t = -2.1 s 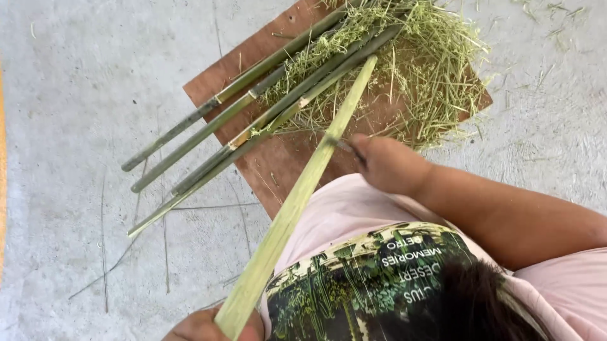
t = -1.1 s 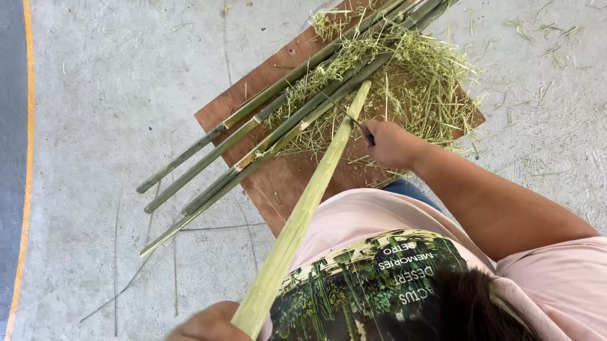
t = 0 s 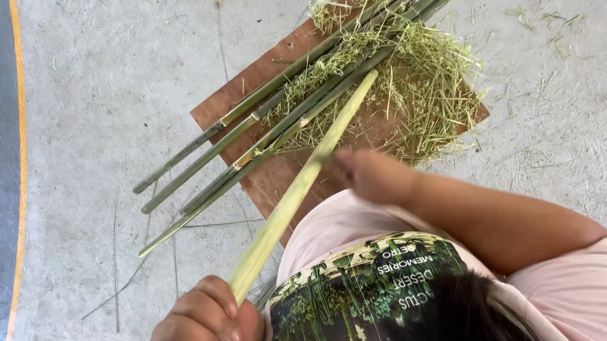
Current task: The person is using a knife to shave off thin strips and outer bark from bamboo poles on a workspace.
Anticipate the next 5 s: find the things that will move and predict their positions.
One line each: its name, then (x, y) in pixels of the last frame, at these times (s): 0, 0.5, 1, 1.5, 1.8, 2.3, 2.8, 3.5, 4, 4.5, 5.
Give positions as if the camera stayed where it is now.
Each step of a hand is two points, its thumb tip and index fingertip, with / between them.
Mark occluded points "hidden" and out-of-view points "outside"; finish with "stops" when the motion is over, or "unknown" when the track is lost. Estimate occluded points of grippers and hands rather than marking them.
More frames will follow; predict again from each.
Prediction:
pale shaved bamboo pole: (290, 204) (293, 202) (298, 205) (294, 204) (290, 205) (252, 209) (243, 203) (241, 200) (252, 222) (251, 214) (269, 211)
knife with yellow and black handle: (327, 158) (349, 133) (312, 170) (348, 134) (346, 134) (352, 118) (328, 133) (349, 111) (386, 108) (366, 111) (376, 101)
left hand: (232, 311)/outside (242, 311)/outside (252, 326)/outside (255, 313)/outside (232, 306)/(216, 324) (124, 327)/(142, 326) (75, 330)/(124, 320) (86, 312)/(117, 312) (113, 340)/(106, 334) (136, 319)/(178, 298) (163, 337)/(190, 310)
right hand: (355, 169)/(341, 159) (359, 157)/(356, 155) (341, 168)/(338, 170) (357, 160)/(360, 158) (362, 158)/(363, 157) (374, 148)/(369, 140) (360, 155)/(358, 149) (368, 132)/(368, 133) (386, 141)/(391, 137) (359, 150)/(367, 126) (356, 140)/(375, 109)

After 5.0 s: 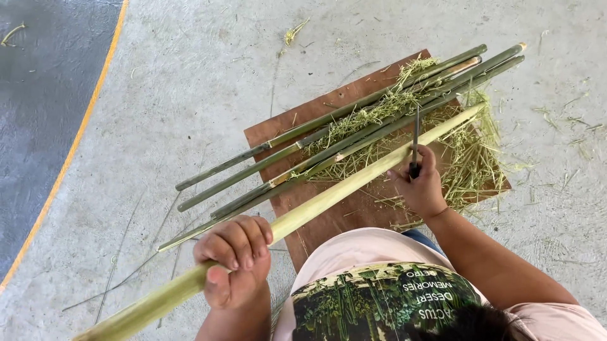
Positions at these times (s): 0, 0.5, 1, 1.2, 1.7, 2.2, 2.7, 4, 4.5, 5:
pale shaved bamboo pole: (308, 210) (336, 213) (356, 195) (359, 193) (364, 188) (364, 183) (364, 185) (351, 177) stops
knife with yellow and black handle: (415, 144) (431, 134) (374, 192) (388, 185) (424, 157) (393, 175) (428, 152) (407, 157) (409, 158) (407, 151)
left hand: (220, 276)/(237, 266) (294, 275)/(291, 266) (319, 240)/(304, 239) (318, 240)/(304, 242) (318, 242)/(303, 243) (317, 242)/(303, 239) (319, 245)/(302, 244) (287, 218)/(285, 226) (284, 215)/(283, 219) (284, 208)/(285, 212)
right hand: (390, 174)/(413, 150) (416, 160)/(428, 142) (383, 206)/(387, 200) (400, 194)/(405, 196) (423, 181)/(420, 182) (409, 188)/(409, 187) (429, 176)/(427, 173) (422, 173)/(419, 172) (415, 177)/(418, 179) (412, 169)/(411, 166)

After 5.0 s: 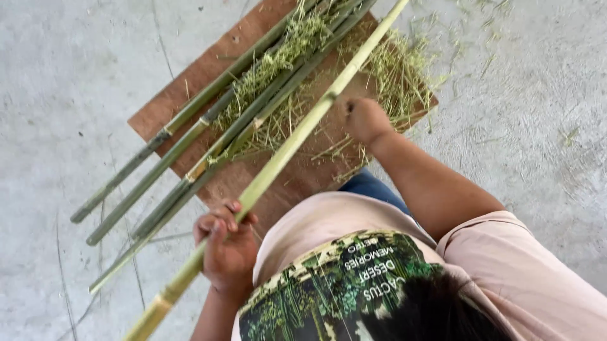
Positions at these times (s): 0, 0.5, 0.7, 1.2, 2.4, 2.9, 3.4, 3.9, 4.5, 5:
pale shaved bamboo pole: (280, 159) (282, 158) (283, 158) (300, 154) (278, 151) (272, 152) (268, 155) stops
knife with yellow and black handle: (338, 99) (326, 115) (356, 82) (335, 116) (302, 129) (332, 88) (314, 110) (328, 84) (331, 79) (348, 64)
left hand: (217, 227)/(220, 231) (213, 226)/(215, 229) (209, 231)/(212, 235) (257, 258)/(242, 260) (187, 226)/(198, 229) (189, 221)/(202, 225) (181, 224)/(195, 226) (186, 224)/(202, 228) (185, 226)/(199, 229) (199, 236)/(198, 232)
right hand: (348, 118)/(347, 114) (344, 125)/(341, 124) (355, 113)/(356, 105) (351, 134)/(350, 132) (331, 132)/(329, 133) (342, 115)/(341, 117) (338, 119)/(329, 108) (343, 113)/(339, 108) (337, 105)/(332, 104) (365, 90)/(367, 91)

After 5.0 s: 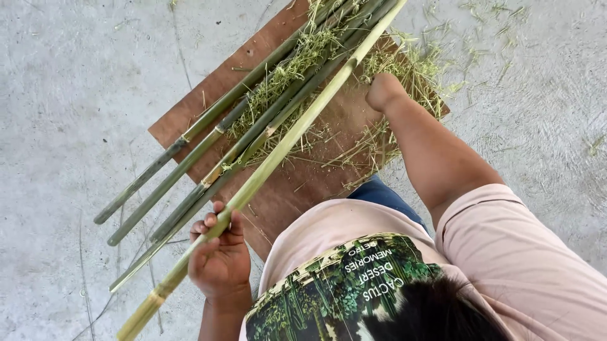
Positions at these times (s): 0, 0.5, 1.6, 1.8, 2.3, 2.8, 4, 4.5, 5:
pale shaved bamboo pole: (273, 160) (270, 178) (325, 144) (332, 141) (321, 135) (299, 139) (369, 84) (347, 171) outside
knife with yellow and black handle: (358, 69) (326, 105) (415, 74) (414, 72) (397, 61) (408, 62) (484, 34) hidden hidden
left hand: (208, 233)/(206, 230) (189, 270)/(199, 253) (190, 275)/(206, 267) (199, 259)/(214, 253) (234, 278)/(232, 279) (280, 244)/(275, 234) (163, 323)/(158, 333) (355, 201)/(328, 156) outside
right hand: (375, 94)/(378, 96) (335, 135)/(334, 133) (439, 65)/(395, 83) (401, 65)/(390, 79) (370, 66)/(373, 71) (382, 61)/(382, 68) (505, 8)/(486, 16) unknown

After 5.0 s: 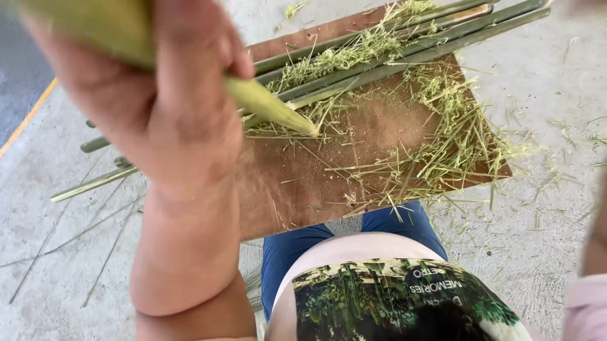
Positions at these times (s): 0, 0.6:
pale shaved bamboo pole: (232, 85) (242, 199)
left hand: outside (91, 306)/(119, 309)

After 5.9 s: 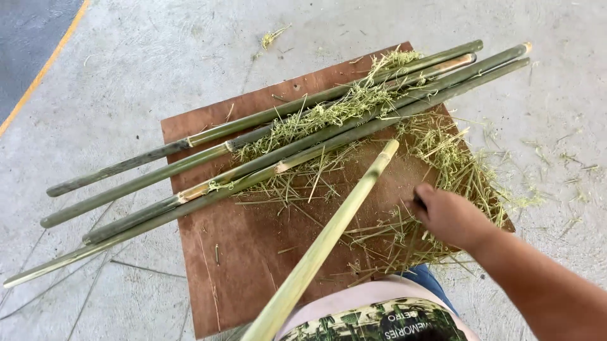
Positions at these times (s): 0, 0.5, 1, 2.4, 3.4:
pale shaved bamboo pole: hidden hidden hidden (262, 266) (248, 254)
knife with yellow and black handle: (400, 189) (358, 217) (366, 191) (320, 229) (340, 173)
right hand: (408, 204)/(422, 212) (369, 229)/(379, 225) (386, 196)/(388, 205) (339, 241)/(355, 235) (361, 193)/(377, 199)

